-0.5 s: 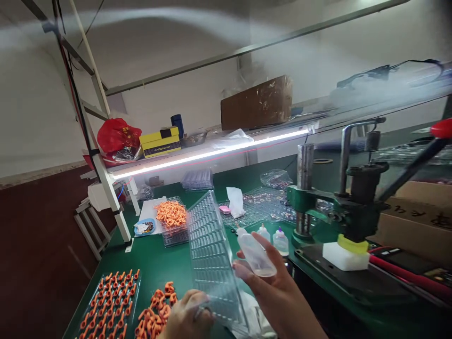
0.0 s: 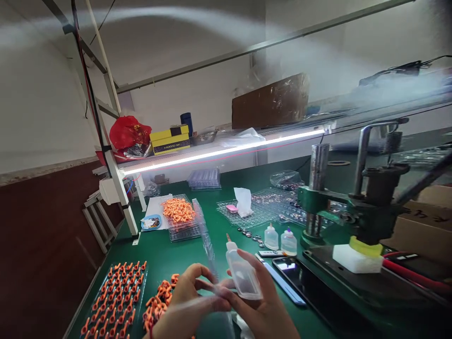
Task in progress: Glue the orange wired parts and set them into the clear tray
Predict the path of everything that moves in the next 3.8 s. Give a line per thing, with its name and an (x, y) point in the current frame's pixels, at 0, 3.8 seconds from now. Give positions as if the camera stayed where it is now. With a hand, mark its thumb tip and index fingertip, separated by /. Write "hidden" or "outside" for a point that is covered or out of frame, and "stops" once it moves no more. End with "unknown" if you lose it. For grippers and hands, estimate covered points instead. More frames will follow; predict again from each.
empty clear plastic tray: (210, 262) (119, 317)
left hand: (234, 306)/(214, 284) outside

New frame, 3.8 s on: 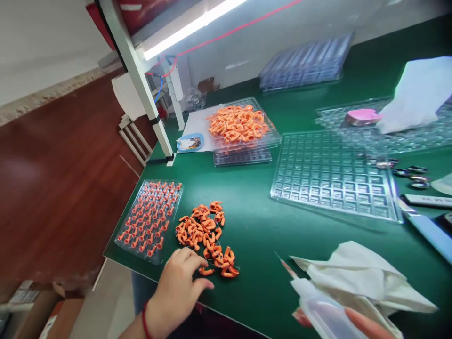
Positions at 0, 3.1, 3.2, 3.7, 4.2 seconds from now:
orange wired part: (206, 271) outside outside outside outside
left hand: (208, 284)/(209, 272) outside outside outside outside

